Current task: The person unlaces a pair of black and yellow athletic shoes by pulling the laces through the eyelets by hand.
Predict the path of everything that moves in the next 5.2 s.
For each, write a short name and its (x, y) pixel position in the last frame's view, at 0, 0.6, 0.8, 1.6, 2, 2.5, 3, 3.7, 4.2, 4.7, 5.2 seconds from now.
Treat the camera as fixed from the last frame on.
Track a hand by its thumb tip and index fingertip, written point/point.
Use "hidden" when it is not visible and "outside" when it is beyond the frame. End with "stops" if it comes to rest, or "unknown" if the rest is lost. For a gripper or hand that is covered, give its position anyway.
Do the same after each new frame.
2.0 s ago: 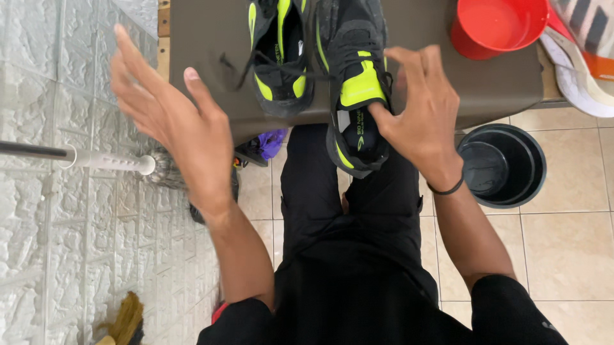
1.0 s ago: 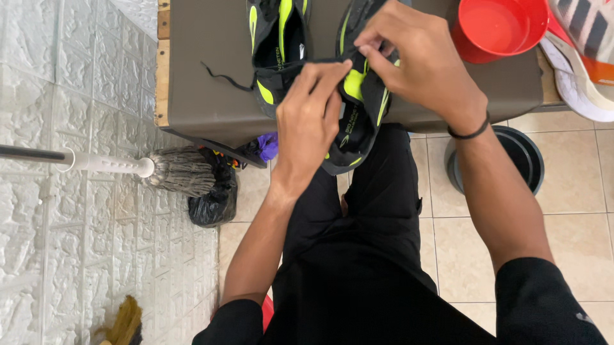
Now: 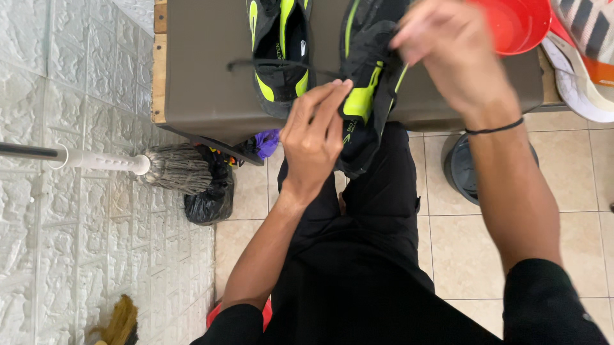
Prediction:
black shoelace: (384, 52) (423, 48) (421, 83) (402, 46) (371, 51) (370, 52) (364, 63) (364, 70) (367, 68) (371, 50) (357, 47)
left hand: (330, 97)/(350, 84) (334, 94)/(353, 83) (334, 99)/(355, 86) (337, 97)/(357, 84) (341, 81)/(348, 62) (346, 75)/(348, 54) (346, 86)/(351, 73) (341, 87)/(344, 72) (342, 82)/(349, 66) (336, 72)/(338, 57) (338, 75)/(344, 51)
right hand: (390, 48)/(387, 57) outside/(563, 25) (446, 53)/(430, 60) (438, 4)/(439, 17) (357, 76)/(356, 76) (356, 62)/(355, 60) (362, 67)/(361, 73) (357, 74)/(360, 74) (380, 72)/(382, 79) (401, 65)/(403, 71) (355, 45)/(342, 31)

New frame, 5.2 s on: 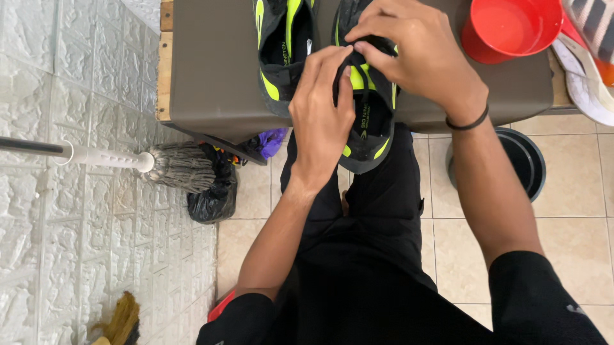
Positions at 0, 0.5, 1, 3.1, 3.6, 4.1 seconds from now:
black shoelace: (363, 44) (367, 41) (372, 38) (373, 26) stops
left hand: (343, 72)/(350, 48) (347, 80)/(355, 57) (341, 82)/(355, 59) (342, 78)/(363, 53) (344, 77)/(360, 52) (363, 71)/(372, 55)

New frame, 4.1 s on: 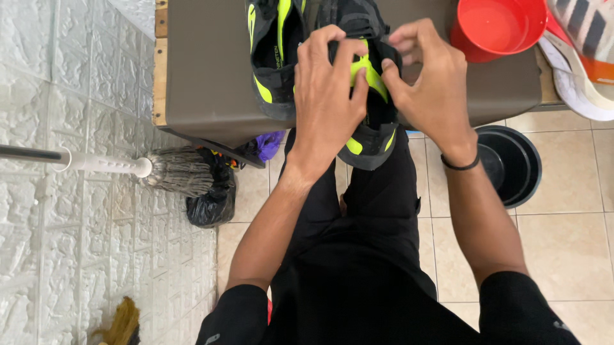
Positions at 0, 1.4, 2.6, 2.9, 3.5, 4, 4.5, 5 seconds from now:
black shoelace: (363, 27) (371, 39) (372, 41) (376, 44) (374, 32) (370, 29) (371, 30) (360, 26)
left hand: (352, 72)/(360, 56) (377, 53)/(373, 64) (370, 48)/(361, 52) (379, 51)/(367, 45) (363, 30)/(369, 52) outside (378, 52)/(360, 49) (337, 25)/(331, 30)
right hand: (385, 67)/(391, 44) (394, 62)/(398, 58) (395, 60)/(395, 60) (396, 59)/(396, 60) (397, 61)/(400, 64) (414, 57)/(421, 60) (400, 57)/(404, 60) (403, 58)/(409, 58)

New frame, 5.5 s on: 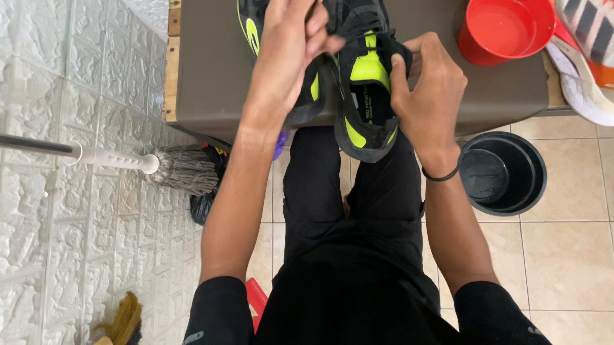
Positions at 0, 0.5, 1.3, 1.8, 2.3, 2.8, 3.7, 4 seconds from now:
black shoelace: (355, 34) (362, 31) (373, 25) (375, 30) (367, 33) (376, 30) (379, 48) (387, 54)
right hand: (398, 58)/(406, 59) (398, 57)/(404, 58) (397, 54)/(404, 54) (387, 41)/(380, 42) (375, 37)/(371, 34) (383, 31)/(381, 39) (393, 54)/(389, 55) (400, 57)/(400, 62)

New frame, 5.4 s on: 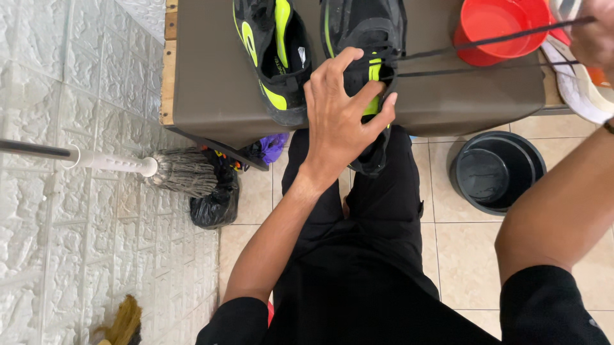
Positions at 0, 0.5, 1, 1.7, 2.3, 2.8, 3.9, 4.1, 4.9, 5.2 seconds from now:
black and yellow athletic shoe: (368, 69) (372, 67) (372, 66) (365, 70) (371, 74) (380, 73) (370, 70) stops
black shoelace: hidden hidden (377, 48) (377, 48) (369, 58) (378, 56) (320, 60) (311, 59) (352, 52) (351, 52)
left hand: (390, 94)/(380, 96) (388, 91)/(381, 92) (364, 83)/(361, 58) (356, 91)/(338, 60) (355, 69)/(356, 64) (368, 68)/(369, 72) (221, 64)/(213, 46) (365, 114)/(357, 51) (347, 64)/(349, 55) (346, 64)/(350, 57)

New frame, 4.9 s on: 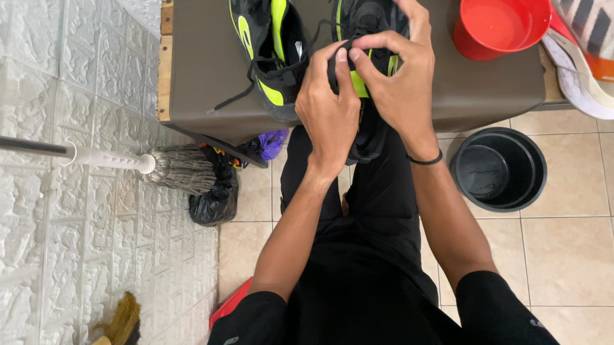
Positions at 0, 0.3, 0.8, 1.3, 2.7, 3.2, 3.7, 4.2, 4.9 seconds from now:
black shoelace: (349, 44) (348, 45) (352, 51) (354, 49) (352, 47) (350, 45) (377, 36) (450, 54) (454, 44)
left hand: (343, 57)/(346, 48) (342, 57)/(347, 50) (339, 66)/(354, 46) (348, 68)/(350, 41) (343, 61)/(346, 37) (342, 59)/(342, 32) (334, 55)/(335, 26) (339, 56)/(342, 27) (339, 56)/(345, 31)
right hand: (357, 45)/(356, 46) (355, 44)/(354, 50) (364, 51)/(367, 51) (357, 56)/(361, 48) (359, 47)/(361, 51) (355, 50)/(360, 45) (427, 38)/(429, 64) (543, 61)/(519, 82) (552, 51)/(532, 60)

